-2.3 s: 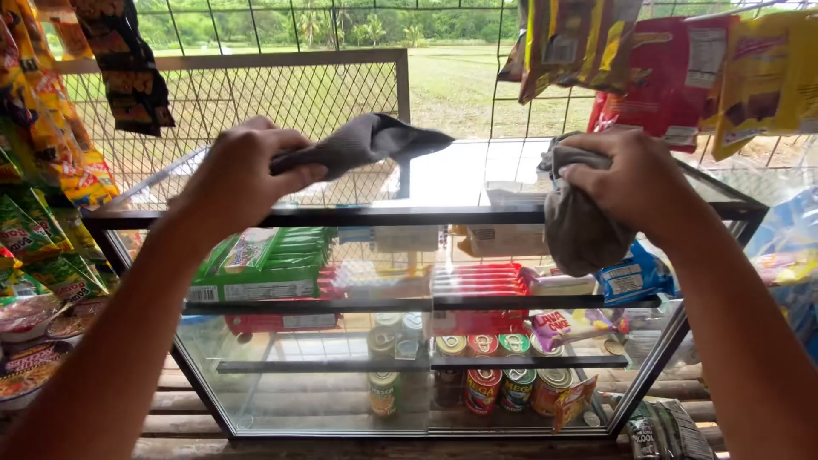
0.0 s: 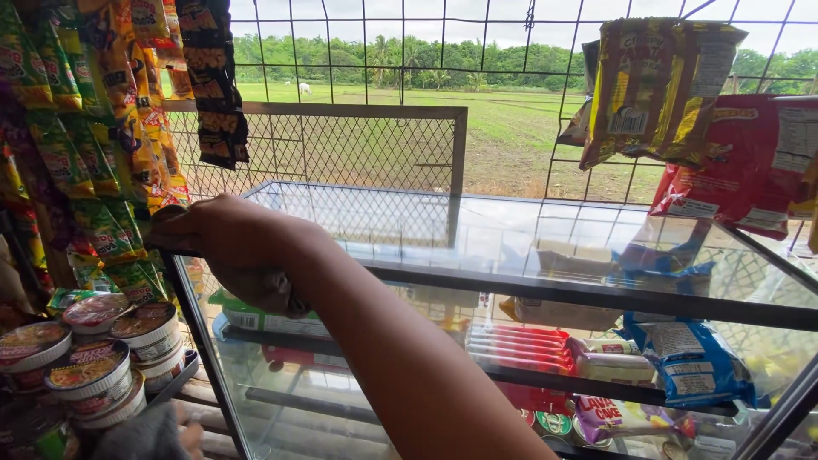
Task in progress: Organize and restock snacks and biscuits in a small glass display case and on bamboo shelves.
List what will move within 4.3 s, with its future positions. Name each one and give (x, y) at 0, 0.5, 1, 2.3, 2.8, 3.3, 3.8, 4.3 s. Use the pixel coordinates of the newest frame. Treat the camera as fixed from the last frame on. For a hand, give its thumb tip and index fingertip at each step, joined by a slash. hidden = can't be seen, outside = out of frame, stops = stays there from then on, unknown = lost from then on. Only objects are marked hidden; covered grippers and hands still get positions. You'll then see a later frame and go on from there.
dark gray towel: (143, 437) hidden hidden hidden hidden hidden hidden outside
olive gray cleaning rag: (262, 284) (488, 245) (662, 266) (573, 291) (319, 249) (241, 231) (318, 290) (620, 333)
right hand: (177, 243)/(157, 233) (466, 206)/(466, 215) (635, 229)/(623, 216) (565, 218)/(565, 218) (301, 200)/(327, 201) (169, 211)/(209, 212) (278, 236)/(277, 229) (570, 239)/(585, 248)

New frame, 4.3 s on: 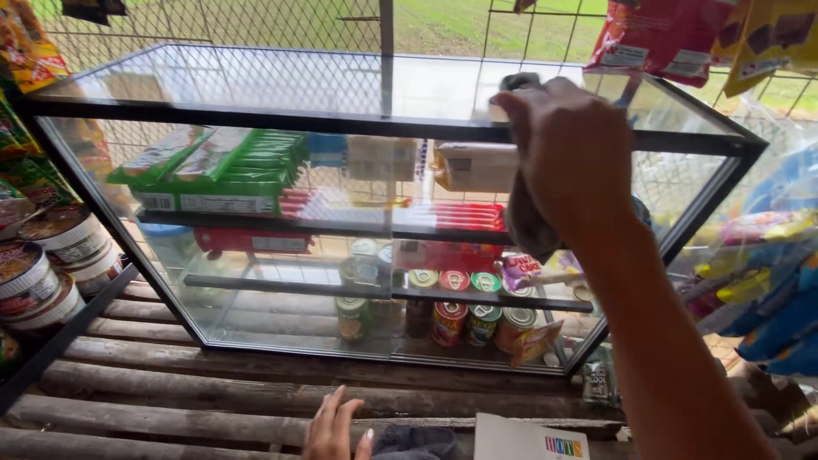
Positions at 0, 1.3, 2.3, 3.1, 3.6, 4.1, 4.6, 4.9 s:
dark gray towel: (415, 445) (479, 384) (506, 362) (416, 349) (531, 220) (472, 153) (367, 134) (362, 103)
olive gray cleaning rag: (527, 211) outside stops
left hand: (366, 428)/(360, 396) (414, 313)/(437, 316) (430, 363)/(416, 304) (236, 362)/(248, 346) (21, 144)/(12, 103) (107, 53)/(94, 28) (139, 52)/(127, 31) (193, 62)/(158, 26)
right hand: (496, 110)/(515, 121) (556, 360)/(537, 342) (575, 326)/(561, 306) (609, 245)/(589, 234) (679, 111)/(671, 68) (579, 24)/(554, 14) (479, 95)/(502, 99) (475, 69)/(497, 72)

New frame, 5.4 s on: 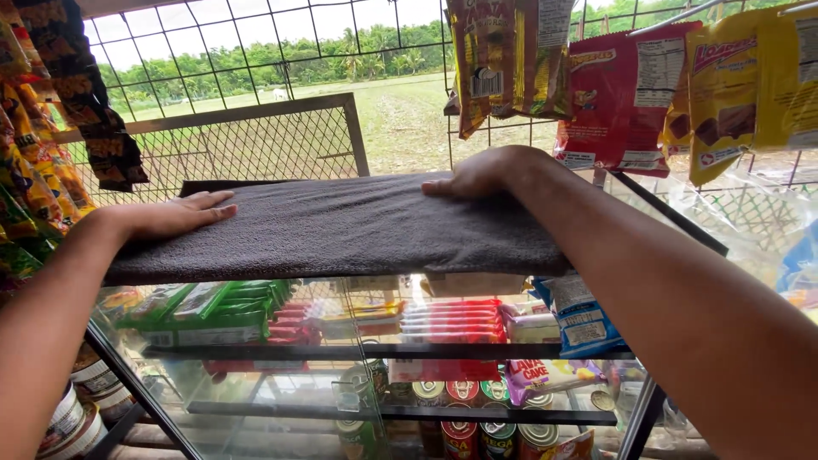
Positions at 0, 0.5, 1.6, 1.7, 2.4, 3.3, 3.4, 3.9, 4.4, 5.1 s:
dark gray towel: (345, 230) (320, 235) (342, 218) stops
blue Doowee donut packet: (623, 318) (623, 318) (623, 318) (623, 318) (623, 318) (655, 408) (653, 453) outside outside outside
blue Doowee donut packet: (596, 258) (596, 258) (596, 258) (596, 258) (596, 258) (596, 258) (596, 258) (596, 258) (596, 258) (682, 307)
cream and orange Crossini packet: (497, 277) (497, 277) (497, 277) (497, 277) (497, 277) (497, 277) (497, 277) (497, 277) (507, 293) (535, 338)
sliding glass door panel: (505, 371) (505, 371) (528, 377) (518, 375) (252, 369) (232, 357) stops
left hand: (230, 211)/(231, 190) (199, 225)/(172, 200) (445, 411)/(407, 365) (421, 405)/(404, 357) (503, 420)/(491, 386) (644, 398)/(643, 375) (625, 404)/(622, 396) (622, 295)/(594, 240) (627, 289)/(582, 242) (632, 336)/(608, 305)
right hand: (423, 193)/(464, 189) (413, 248)/(433, 203) outside/(482, 436) outside/(486, 436) outside outside/(699, 412) outside/(711, 423) outside outside outside

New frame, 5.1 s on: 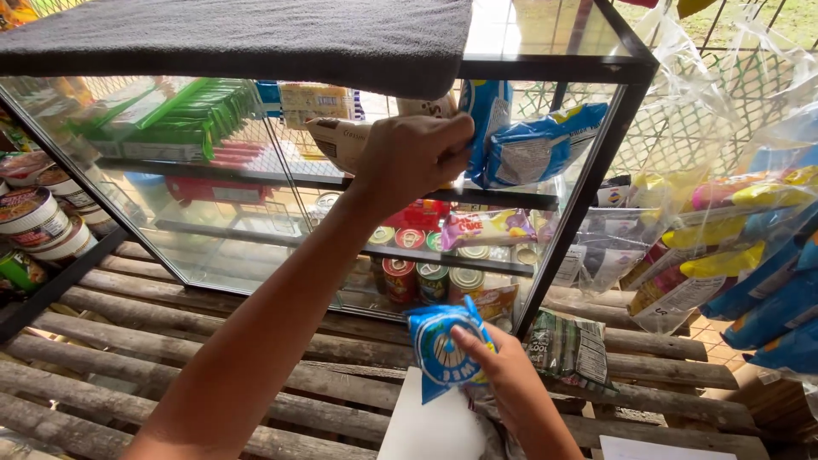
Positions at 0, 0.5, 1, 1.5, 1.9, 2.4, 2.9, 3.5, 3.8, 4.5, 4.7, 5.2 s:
blue Doowee donut packet: (447, 345) (385, 377) (337, 396) (337, 396) (337, 396) (337, 396) (337, 396) (337, 396) hidden hidden hidden hidden
blue Doowee donut packet: (484, 118) (369, 293) (319, 352) (208, 347) stops
blue Doowee donut packet: (539, 147) (508, 197) (464, 275) (427, 339) stops
cream and orange Crossini packet: (343, 141) (261, 331) (244, 426) stops
cream and orange Crossini packet: (426, 106) (329, 269) (308, 332) (264, 363) stops
bunch of beige and blue cracker packets: (309, 102) (309, 102) (309, 102) (309, 102) (302, 119) (291, 124) (353, 188) (324, 371) (313, 408) stops
left hand: (483, 171)/(464, 138) (363, 351)/(343, 350) (309, 383)/(294, 379) (246, 222)/(224, 204) (246, 220)/(218, 200) (253, 220)/(221, 201) (216, 214)/(178, 201) (131, 202)/(83, 201) (134, 203)/(83, 203) (138, 211)/(84, 205) (130, 215)/(86, 205) (118, 213)/(96, 203)
right hand: (455, 333)/(446, 340) (392, 348)/(387, 356) (403, 280)/(413, 271) (330, 135)/(360, 82) (320, 144)/(345, 119) (289, 141)/(305, 129) (346, 226)/(378, 209) (345, 373)/(359, 348) (306, 274)/(330, 243) (267, 241)/(278, 240) (271, 242)/(282, 241) (280, 245)/(286, 245)

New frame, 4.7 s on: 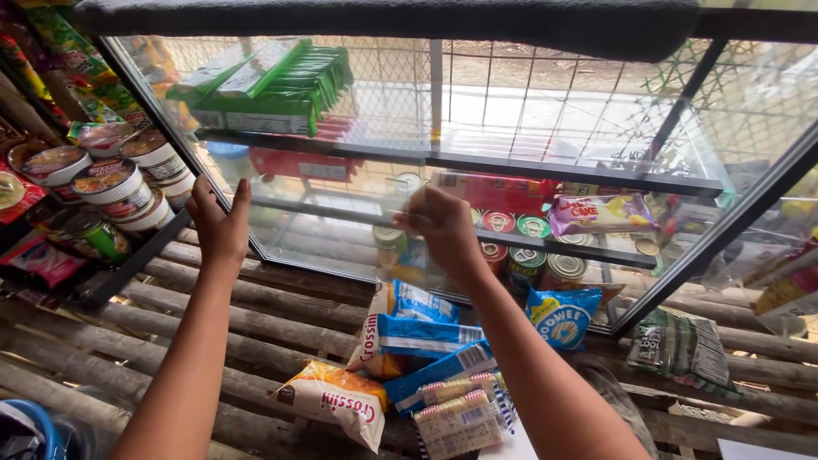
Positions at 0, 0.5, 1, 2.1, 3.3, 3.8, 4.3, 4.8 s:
stack of green peanut biscuit packs: (262, 89) (262, 89) (262, 89) (262, 89) (272, 97) (273, 100) (245, 118) (246, 299)
sliding glass door panel: (288, 166) (288, 169) (406, 186) (541, 202) stops
left hand: (245, 185)/(201, 175) (235, 184)/(211, 173) (313, 216)/(297, 191) (240, 116)/(212, 80) (267, 79)/(228, 64) (271, 89)/(226, 59) (245, 140)/(192, 93) (249, 345)/(195, 298)
right hand: (396, 217)/(405, 217) (406, 221)/(412, 221) (491, 249)/(528, 215) (321, 197)/(312, 142) (273, 114)/(307, 100) (272, 121)/(301, 99) (242, 165)/(296, 98) (261, 373)/(276, 271)

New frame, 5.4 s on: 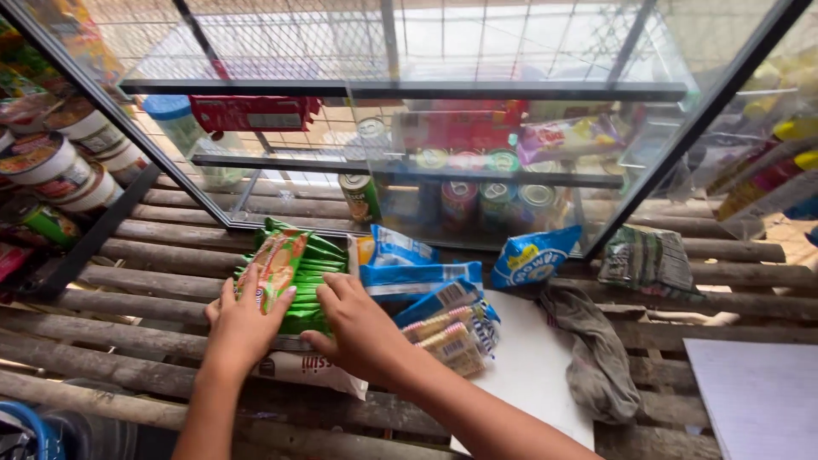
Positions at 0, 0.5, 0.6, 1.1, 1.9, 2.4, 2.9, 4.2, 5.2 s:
olive gray cleaning rag: (594, 355) (594, 355) (635, 364) (510, 331) (182, 95) (142, 5) (188, 18) (188, 65) (409, 70)
left hand: (291, 293)/(253, 263) (499, 353)/(488, 307) (535, 375)/(527, 326) (509, 321)/(497, 284) (122, 91)/(141, 77) (191, 17)/outside (191, 21)/outside (221, 37)/outside (413, 57)/(436, 31)
right hand: (309, 341)/(337, 284) (517, 365)/(545, 316) (542, 370)/(572, 323) (560, 292)/(549, 271) (268, 137)/(235, 89) (278, 137)/(262, 82) (277, 133)/(263, 81) (289, 136)/(277, 91) (355, 135)/(342, 115)

